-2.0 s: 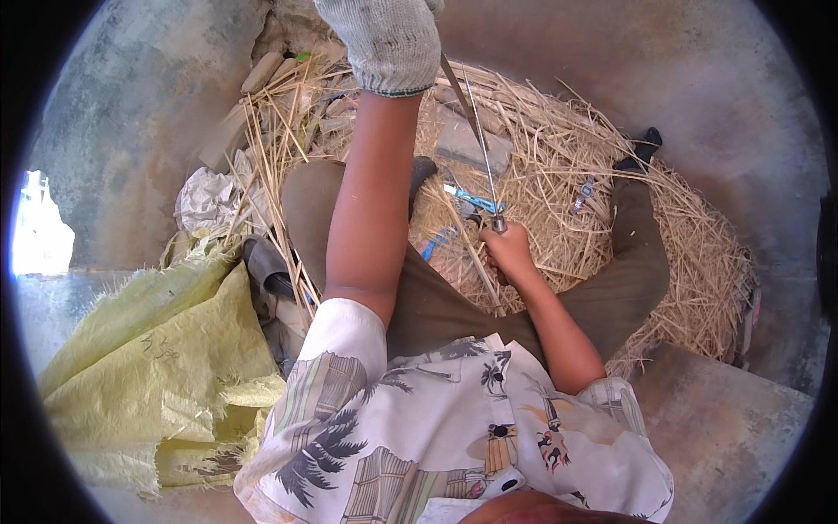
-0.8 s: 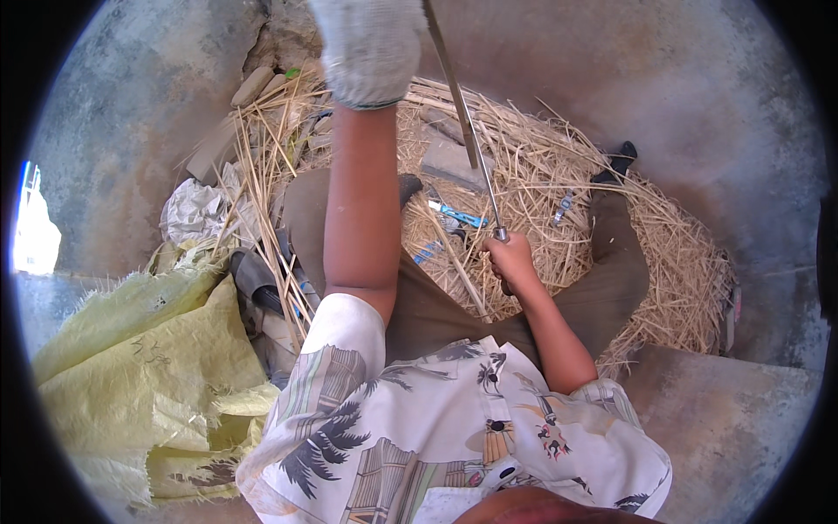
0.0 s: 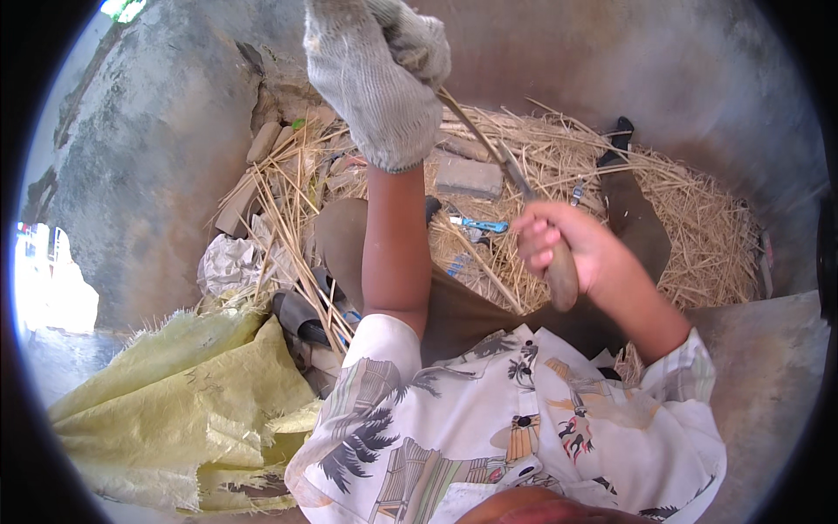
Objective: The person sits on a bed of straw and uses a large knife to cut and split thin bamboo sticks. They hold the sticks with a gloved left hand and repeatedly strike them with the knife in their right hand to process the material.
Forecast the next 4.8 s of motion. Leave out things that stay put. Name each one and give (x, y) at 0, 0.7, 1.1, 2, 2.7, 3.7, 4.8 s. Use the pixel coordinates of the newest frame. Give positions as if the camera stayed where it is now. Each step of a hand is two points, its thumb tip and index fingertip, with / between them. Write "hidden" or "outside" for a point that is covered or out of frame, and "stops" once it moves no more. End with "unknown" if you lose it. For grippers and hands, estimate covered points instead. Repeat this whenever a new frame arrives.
large knife with wooden handle: (526, 194) (607, 183) (534, 178) (499, 177) (489, 169) (524, 161) (481, 194)
long thin bamboo strip: (452, 105) (528, 150) (483, 147) (483, 85) (381, 65) (416, 65) (455, 108)
left hand: outside/(386, 26) (532, 31)/(547, 46) outside outside (239, 0)/(289, 20) outside outside/(417, 20)
right hand: (518, 226)/(539, 225) (604, 232)/(625, 231) (529, 248)/(538, 259) (493, 232)/(500, 234) (487, 222)/(500, 229) (530, 239)/(538, 236) (487, 226)/(492, 237)

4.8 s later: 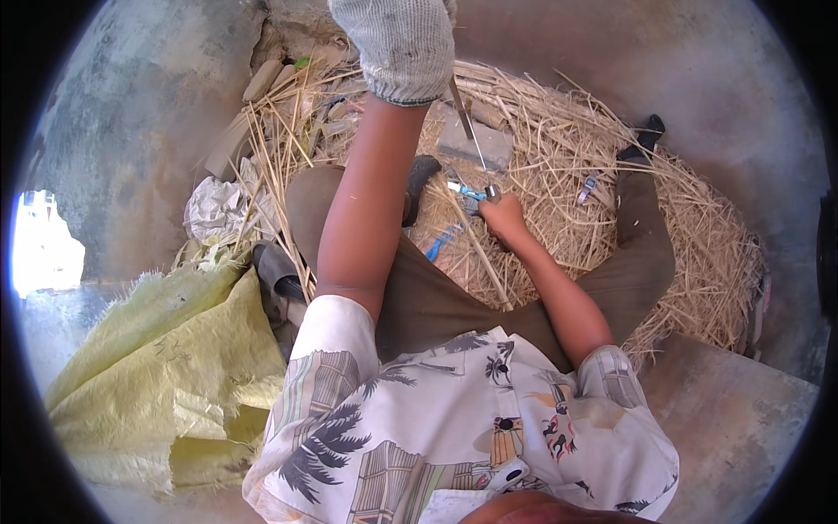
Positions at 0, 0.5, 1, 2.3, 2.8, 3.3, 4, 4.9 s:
large knife with wooden handle: (483, 165) (476, 160) (475, 154) (480, 172) (475, 164) (492, 169) (513, 151) (512, 149)
long thin bamboo strip: (453, 84) (411, 47) (403, 48) (400, 40) (426, 44) (415, 34) (412, 32) (432, 30)
right hand: (485, 202)/(488, 214) (469, 211)/(483, 212) (473, 187)/(475, 193) (475, 221)/(483, 234) (475, 210)/(482, 220) (483, 207)/(489, 220) (481, 209)/(483, 216) (487, 207)/(489, 219)

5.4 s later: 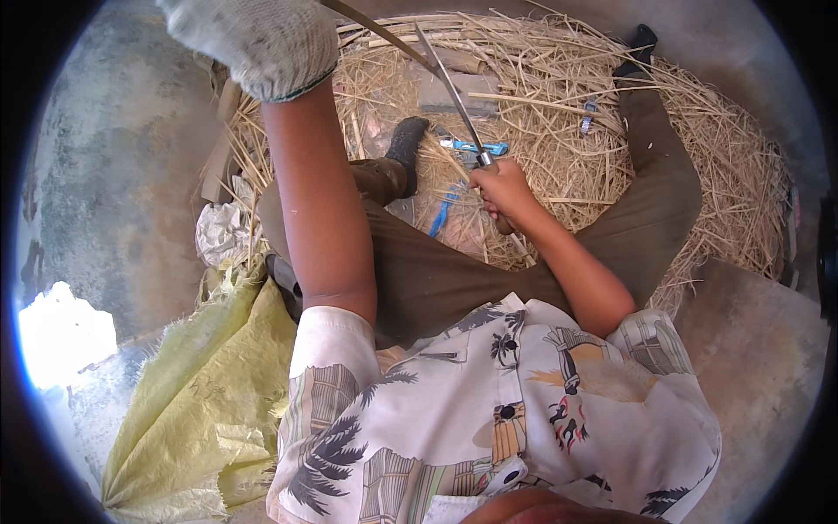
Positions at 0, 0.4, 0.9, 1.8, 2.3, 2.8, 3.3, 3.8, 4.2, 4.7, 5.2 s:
large knife with wooden handle: (469, 128) (488, 108) (494, 112) (473, 127) (478, 121) (490, 101) (476, 129) (484, 117) (487, 109) (488, 114) (485, 90)
long thin bamboo strip: (359, 17) (335, 23) (338, 19) (302, 22) (313, 15) (309, 26) (315, 12) (344, 2) stops
right hand: (472, 177)/(478, 186) (472, 165)/(476, 173) (479, 169)/(487, 179) (475, 176)/(481, 185) (481, 173)/(486, 181) (469, 168)/(479, 178) (469, 169)/(480, 177) (484, 167)/(489, 180) (477, 161)/(489, 166) (488, 170)/(495, 177) (485, 154)/(492, 167)

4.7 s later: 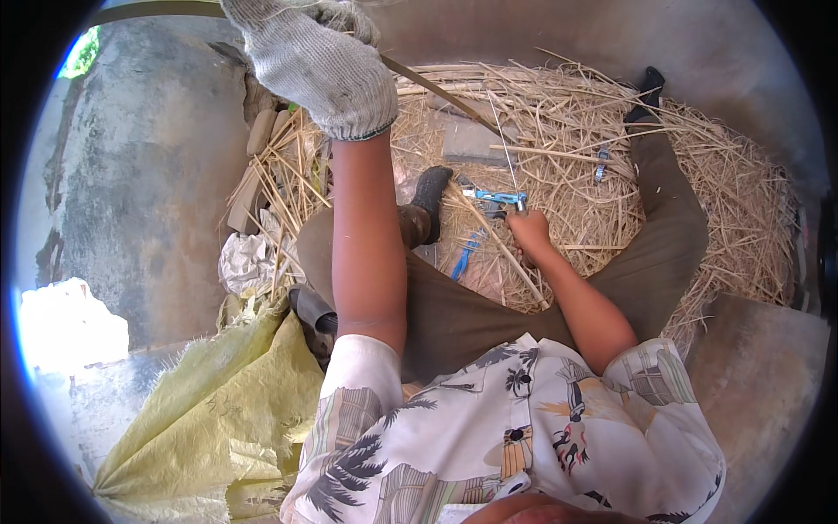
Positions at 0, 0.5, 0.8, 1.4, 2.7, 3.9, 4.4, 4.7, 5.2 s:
large knife with wooden handle: (509, 164) (506, 142) (510, 181) (508, 170) (530, 162) (496, 159) (506, 156) (491, 156) (500, 148)
long thin bamboo strip: (390, 64) (400, 71) (399, 68) (363, 69) (280, 149) (362, 65) (400, 62) (415, 65) (414, 64)
left hand: (218, 6)/(313, 27) outside/(315, 16) outside/(323, 12) (165, 50)/(259, 34) unknown
right hand: (508, 219)/(514, 225) (506, 204)/(512, 216) (510, 222)/(514, 232) (513, 212)/(518, 221) (533, 200)/(534, 209) (504, 210)/(511, 223) (505, 217)/(512, 230) (503, 214)/(510, 226) (511, 207)/(519, 219)

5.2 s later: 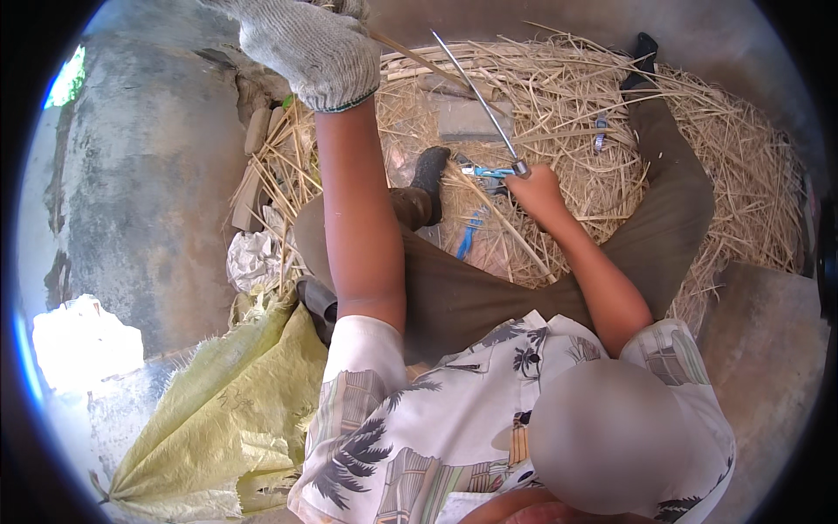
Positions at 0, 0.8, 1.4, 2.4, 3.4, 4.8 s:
large knife with wooden handle: (494, 122) (489, 131) (490, 127) (500, 136) (499, 118) (531, 113)
long thin bamboo strip: (380, 38) (377, 43) (368, 36) (385, 39) (405, 67) (373, 50)
left hand: outside outside/(264, 19) (161, 20)/(276, 14) unknown

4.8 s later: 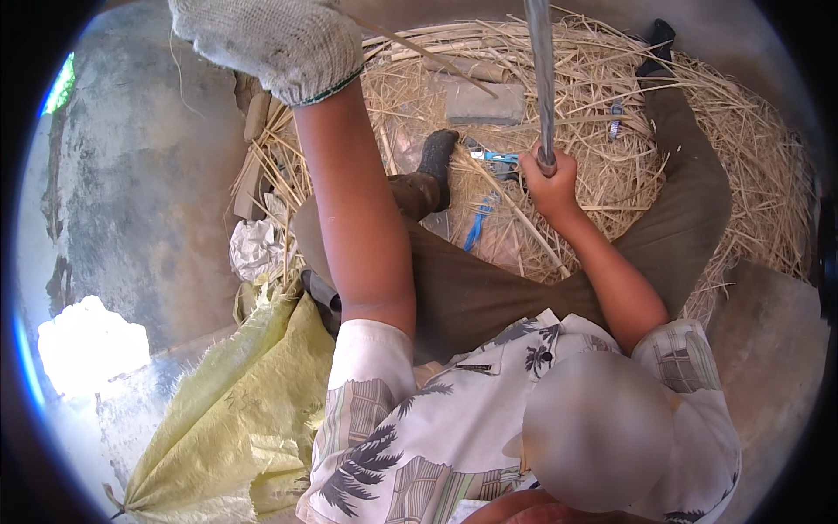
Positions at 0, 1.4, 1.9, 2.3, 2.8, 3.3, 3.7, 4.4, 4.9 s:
large knife with wooden handle: (545, 98) (516, 110) (523, 111) (534, 93) (519, 97) (537, 87) (530, 89) (592, 84) (500, 102)
long thin bamboo strip: (376, 30) (409, 35) (290, 35) (271, 90) (267, 129) (274, 141) (279, 143) (254, 121) (287, 48)
left hand: outside/(240, 1) outside (95, 117)/(128, 105) (92, 167)/(118, 182) (72, 277)/(93, 289) (109, 269)/(114, 287) (112, 315)/(113, 316) (75, 226)/(105, 222) (158, 24)/(183, 67)
right hand: (521, 163)/(525, 171) (521, 165)/(531, 177) (521, 162)/(525, 172) (540, 143)/(547, 146) (530, 147)/(536, 151) (549, 143)/(554, 148) (533, 142)/(541, 150) (569, 123)/(575, 129) (514, 161)/(522, 175)

